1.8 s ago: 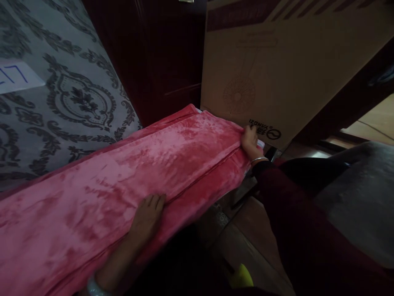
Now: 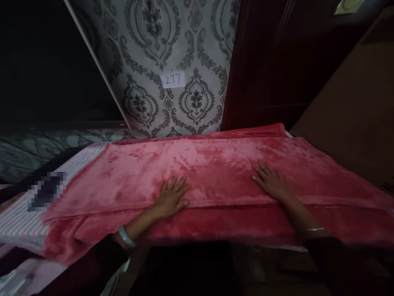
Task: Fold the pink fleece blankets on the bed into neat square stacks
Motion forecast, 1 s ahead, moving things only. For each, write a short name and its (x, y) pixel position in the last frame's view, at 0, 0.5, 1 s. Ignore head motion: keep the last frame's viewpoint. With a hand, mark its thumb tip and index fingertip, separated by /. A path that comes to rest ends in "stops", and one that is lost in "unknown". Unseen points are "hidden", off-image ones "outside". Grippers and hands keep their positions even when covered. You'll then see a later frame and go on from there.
left hand: (186, 201)/(190, 186) (193, 150)/(195, 146) (197, 138)/(196, 139)
right hand: (252, 177)/(250, 166) (235, 145)/(234, 141) (240, 134)/(239, 136)

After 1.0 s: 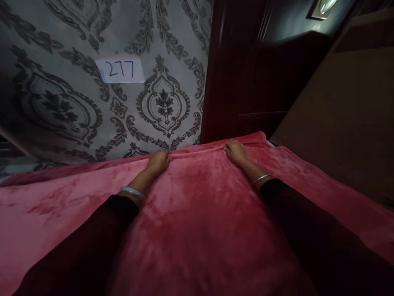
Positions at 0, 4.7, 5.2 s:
pink fleece blanket: (194, 210) (179, 230) (179, 252)
right hand: (224, 149)/(223, 151) (208, 290)/(204, 246) (206, 283)/(200, 249)

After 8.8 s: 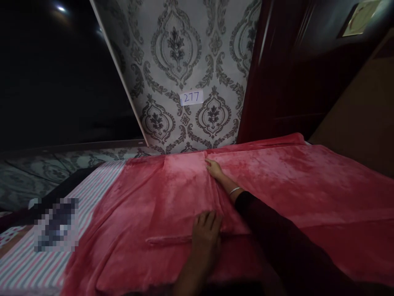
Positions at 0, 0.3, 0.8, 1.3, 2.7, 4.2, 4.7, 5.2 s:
pink fleece blanket: (265, 185) (268, 185) (274, 195) (275, 195) (278, 196) (277, 195) (275, 193) (276, 192)
left hand: (212, 231)/(223, 217) (215, 233)/(222, 215) (194, 222)/(199, 207) (176, 227)/(177, 213) (189, 222)/(191, 216) (187, 223)/(190, 219) (183, 228)/(188, 224) (192, 225)/(198, 220)
right hand: (205, 166)/(201, 158) (207, 172)/(205, 161) (219, 212)/(219, 192) (223, 215)/(218, 194) (223, 218)/(228, 222) (225, 212)/(216, 204) (230, 223)/(224, 225) (228, 219)/(220, 217)

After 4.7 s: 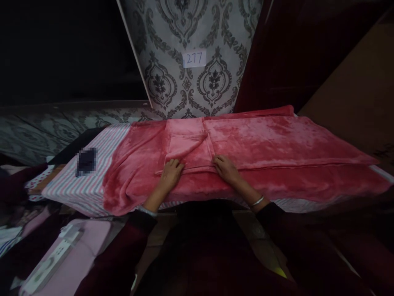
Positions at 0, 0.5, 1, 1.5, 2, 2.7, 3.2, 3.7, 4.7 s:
left hand: (180, 167)/(184, 166) (187, 165)/(192, 164) (187, 168)/(195, 165) (192, 174)/(199, 168) unknown
right hand: (215, 164)/(210, 166) (213, 162)/(208, 162) (215, 166)/(210, 166) (203, 177)/(201, 163) (205, 177)/(202, 163) (217, 163)/(213, 156) (211, 166)/(205, 158) (210, 155)/(205, 154) (214, 164)/(207, 164)

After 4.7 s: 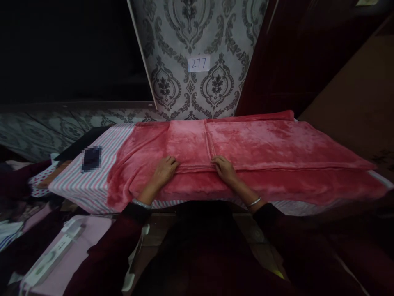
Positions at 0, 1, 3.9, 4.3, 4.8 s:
pink fleece blanket: (251, 146) (250, 144) (233, 152) (235, 152) (237, 152)
right hand: (216, 164)/(209, 164) (214, 165)/(210, 167) (200, 182)/(192, 179) (201, 182)/(192, 175) (204, 166)/(199, 161)

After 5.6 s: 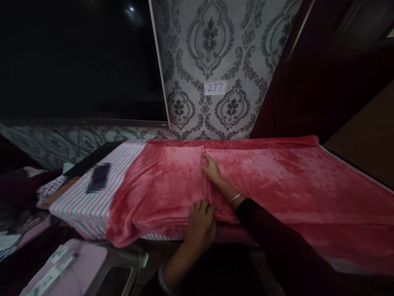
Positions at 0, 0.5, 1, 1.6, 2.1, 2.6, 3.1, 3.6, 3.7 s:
pink fleece blanket: (255, 181) (261, 182) (260, 182) (260, 181) (259, 182) (258, 180) (261, 182) stops
left hand: (211, 220)/(217, 207) (214, 215)/(214, 206) (214, 214)/(216, 207) (217, 212)/(220, 210) (214, 211)/(218, 209) (214, 215)/(221, 209) (219, 225)/(225, 208) (221, 233)/(226, 214) (222, 235)/(227, 216)
right hand: (203, 166)/(202, 155) (204, 167)/(204, 157) (201, 167)/(203, 168) (203, 168)/(205, 171) (205, 167)/(205, 167) (208, 164)/(204, 155) (203, 173)/(202, 161) (202, 189)/(200, 177) (202, 189)/(200, 178)

